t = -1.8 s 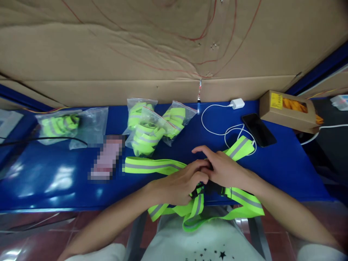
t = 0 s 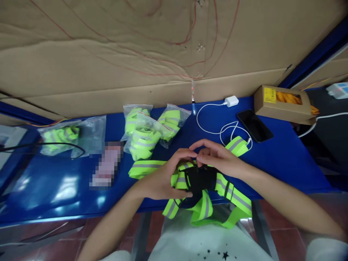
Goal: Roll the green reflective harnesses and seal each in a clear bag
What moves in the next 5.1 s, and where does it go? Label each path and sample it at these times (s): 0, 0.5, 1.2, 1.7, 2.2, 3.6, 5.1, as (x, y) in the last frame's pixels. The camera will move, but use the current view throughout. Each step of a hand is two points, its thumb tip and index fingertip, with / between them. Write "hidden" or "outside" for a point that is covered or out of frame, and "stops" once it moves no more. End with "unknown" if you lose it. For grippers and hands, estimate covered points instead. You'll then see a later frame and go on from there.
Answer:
green reflective harness: (200, 185) (192, 181) (200, 176) (202, 172) hidden (175, 181) (178, 174)
left hand: (192, 197)/(197, 156) (181, 162)/(177, 140) (206, 162)/(208, 161) (204, 143)/(196, 123) unknown
right hand: (196, 157)/(191, 151) (194, 173)/(187, 146) (206, 154)/(212, 161) (196, 100)/(176, 79) (193, 126)/(188, 112) (256, 250)/(225, 249) (194, 134)/(175, 137)

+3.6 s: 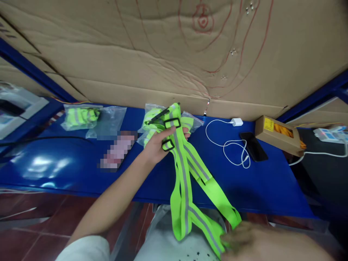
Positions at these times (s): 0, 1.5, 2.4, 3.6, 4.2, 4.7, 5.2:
green reflective harness: (186, 173) (189, 168) (185, 175) (192, 170) (193, 162) (186, 157) (191, 153)
left hand: (177, 127)/(183, 130) (186, 138)/(205, 153) (192, 139)/(200, 153) (198, 150)/(200, 146) (199, 161)/(208, 157) (195, 144)/(201, 146) (199, 151)/(201, 147)
right hand: (245, 246)/(219, 239) (206, 140)/(191, 138) (203, 141)/(197, 130) (200, 143)/(196, 126) (199, 147)/(187, 135) (203, 146)/(183, 138) (194, 147)/(190, 133)

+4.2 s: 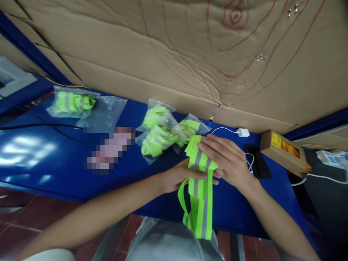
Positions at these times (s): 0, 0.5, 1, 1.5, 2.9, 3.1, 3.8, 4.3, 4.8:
green reflective harness: (200, 178) (192, 169) (198, 165) (197, 162) (200, 164) (199, 159) (198, 154) (208, 170) (211, 168)
left hand: (208, 177)/(216, 172) (205, 157)/(208, 158) (208, 165)/(208, 159) (199, 171)/(202, 157) (207, 176)/(207, 164) (207, 173)/(204, 157) (186, 152)/(202, 142) (200, 147)/(206, 158) (200, 151)/(201, 167)
right hand: (209, 161)/(199, 146) (211, 158)/(192, 148) (202, 159)/(198, 141) (210, 157)/(199, 145) (201, 155)/(199, 143) (198, 164)/(197, 146) (208, 162)/(195, 156) (207, 177)/(205, 163) (217, 155)/(210, 153)

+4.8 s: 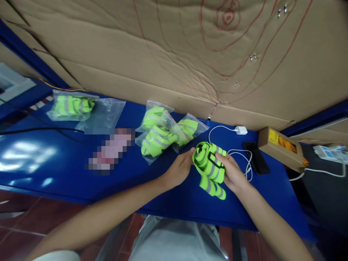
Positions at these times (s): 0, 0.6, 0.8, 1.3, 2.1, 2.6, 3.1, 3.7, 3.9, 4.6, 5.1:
green reflective harness: (210, 166) (199, 172) (199, 176) (202, 168) (199, 165) (204, 165) (207, 170) (216, 157) (228, 151) (229, 162) (219, 167)
clear zip bag: (103, 116) (103, 116) (103, 116) (103, 116) (103, 116) (103, 116) (103, 116) (104, 104) (147, 127) (187, 174) (178, 170)
left hand: (198, 149)/(200, 165) (195, 146)/(205, 146) (197, 147)/(209, 150) (196, 145)/(204, 144) (199, 160)/(204, 149) (206, 170)/(205, 151) (205, 193)/(211, 144) (114, 107)/(111, 108) (150, 144)/(154, 136) (206, 187)/(211, 157) (210, 184)/(214, 151)
right hand: (215, 152)/(208, 151) (203, 168)/(203, 155) (202, 173)/(199, 159) (204, 167)/(205, 152) (203, 174)/(194, 167) (211, 171)/(216, 146) (204, 173)/(203, 158) (214, 158)/(215, 146) (225, 150)/(226, 141) (230, 159)/(226, 151) (217, 168)/(216, 158)

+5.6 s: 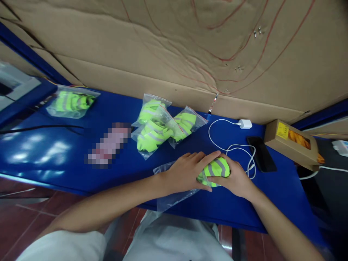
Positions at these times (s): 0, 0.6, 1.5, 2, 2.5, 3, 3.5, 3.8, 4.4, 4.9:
green reflective harness: (214, 171) (213, 176) (208, 176) (208, 178) (205, 184) (199, 189) (190, 191) (192, 191) (185, 205) (193, 196)
clear zip bag: (175, 187) (180, 204) (180, 200) (179, 201) (181, 201) (181, 200) (180, 199) (182, 196) (177, 205) (184, 200)
left hand: (211, 195)/(218, 153) (212, 196)/(213, 172) (214, 190)/(211, 149) (214, 191)/(212, 150) (217, 196)/(214, 152) (215, 190)/(213, 152) (211, 180)/(211, 148) (214, 185)/(211, 149) (211, 198)/(216, 156) (211, 175)/(207, 145)
right hand: (207, 178)/(209, 161) (209, 183)/(208, 163) (215, 165)/(214, 162) (209, 173)/(207, 168) (211, 170)/(204, 168) (208, 180)/(197, 171) (206, 183)/(196, 171) (209, 176)/(204, 160) (197, 202)/(198, 191) (205, 180)/(200, 163)

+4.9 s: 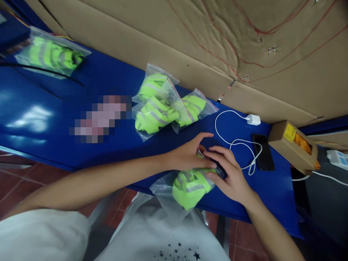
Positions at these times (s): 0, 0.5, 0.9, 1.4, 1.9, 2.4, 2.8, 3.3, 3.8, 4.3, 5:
green reflective harness: (193, 186) (205, 166) (206, 177) (203, 170) (201, 159) (203, 163) (203, 166) (204, 170) stops
clear zip bag: (185, 189) (199, 166) (202, 177) (199, 170) (199, 160) (201, 162) (200, 165) (201, 169) stops
left hand: (217, 168)/(213, 136) (219, 147)/(218, 147) (217, 158)/(224, 159) (214, 145)/(213, 152) (206, 126)/(208, 136) (212, 138)/(213, 139) (212, 140)/(213, 142) (212, 143)/(216, 147) (214, 147)/(218, 151) (214, 144)/(218, 150) (213, 143)/(217, 149)
right hand: (208, 172)/(205, 154) (223, 154)/(223, 152) (222, 154)/(225, 159) (222, 152)/(223, 157) (229, 147)/(227, 152) (227, 148)/(227, 152) (225, 149)/(224, 152) (225, 151)/(227, 157) stops

